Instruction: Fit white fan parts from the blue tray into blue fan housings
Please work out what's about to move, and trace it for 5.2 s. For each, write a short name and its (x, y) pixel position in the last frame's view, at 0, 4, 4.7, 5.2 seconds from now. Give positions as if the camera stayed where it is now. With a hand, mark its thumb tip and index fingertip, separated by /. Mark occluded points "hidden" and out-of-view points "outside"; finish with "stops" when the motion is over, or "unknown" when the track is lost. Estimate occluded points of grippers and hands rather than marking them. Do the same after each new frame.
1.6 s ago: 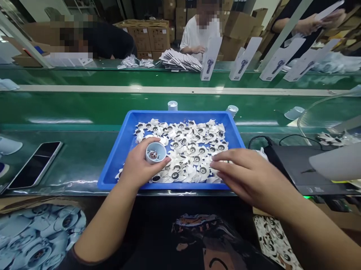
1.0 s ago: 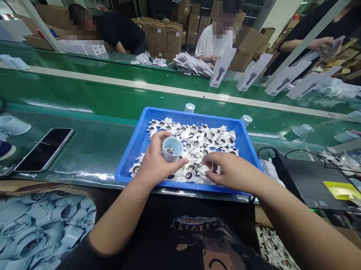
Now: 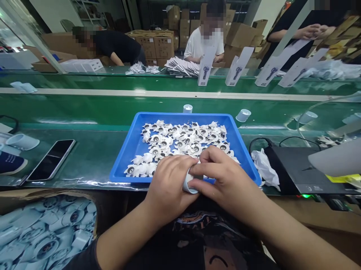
light blue fan housing: hidden (171, 153) (246, 212) (220, 192)
white dispenser bottle with green cap: (340, 159) outside (360, 155) (354, 148)
left hand: (198, 179)/(199, 164) (171, 169)/(171, 135) (290, 255)/(262, 202) (231, 219)/(227, 170)

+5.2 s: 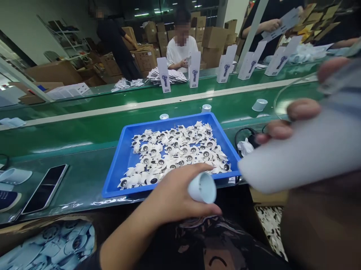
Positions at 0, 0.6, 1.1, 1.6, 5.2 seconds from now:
light blue fan housing: (202, 188) (137, 161) (138, 161) (140, 180) hidden
white dispenser bottle with green cap: (304, 126) (293, 119) (293, 119) (293, 119) hidden
left hand: (214, 211)/(207, 166) (145, 156)/(140, 149) (140, 157)/(139, 148) (150, 190)/(143, 168) outside

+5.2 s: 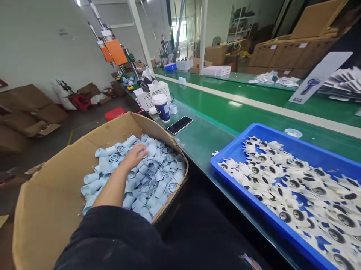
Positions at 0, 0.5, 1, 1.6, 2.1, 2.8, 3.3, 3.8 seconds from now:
light blue fan housing: hidden (210, 144) hidden outside (266, 157) (270, 157) (276, 171) (323, 215)
left hand: (150, 149)/(146, 150) (211, 147)/(211, 128) unknown

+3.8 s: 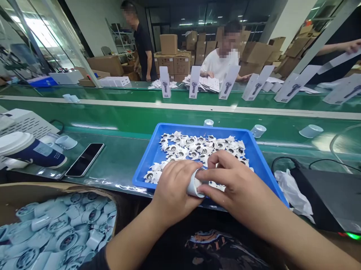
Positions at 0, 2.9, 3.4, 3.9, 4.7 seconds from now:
cardboard box of blue housings: (56, 229) outside outside outside outside
right hand: (201, 184)/(195, 181) (88, 191)/(94, 190) (82, 220)/(90, 206) (92, 191)/(93, 190) (76, 204)/(84, 197)

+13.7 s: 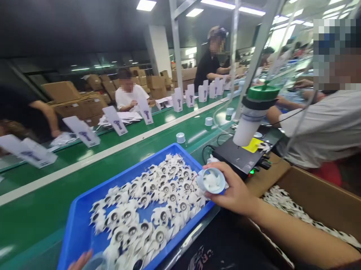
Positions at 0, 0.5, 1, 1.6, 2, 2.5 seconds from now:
light blue fan housing: (212, 181) (166, 226) (156, 238) (143, 240) (140, 244) hidden
right hand: (208, 189)/(209, 169) (174, 253)/(148, 247) (170, 264)/(150, 248) (169, 255)/(157, 247) (176, 252)/(167, 245) unknown

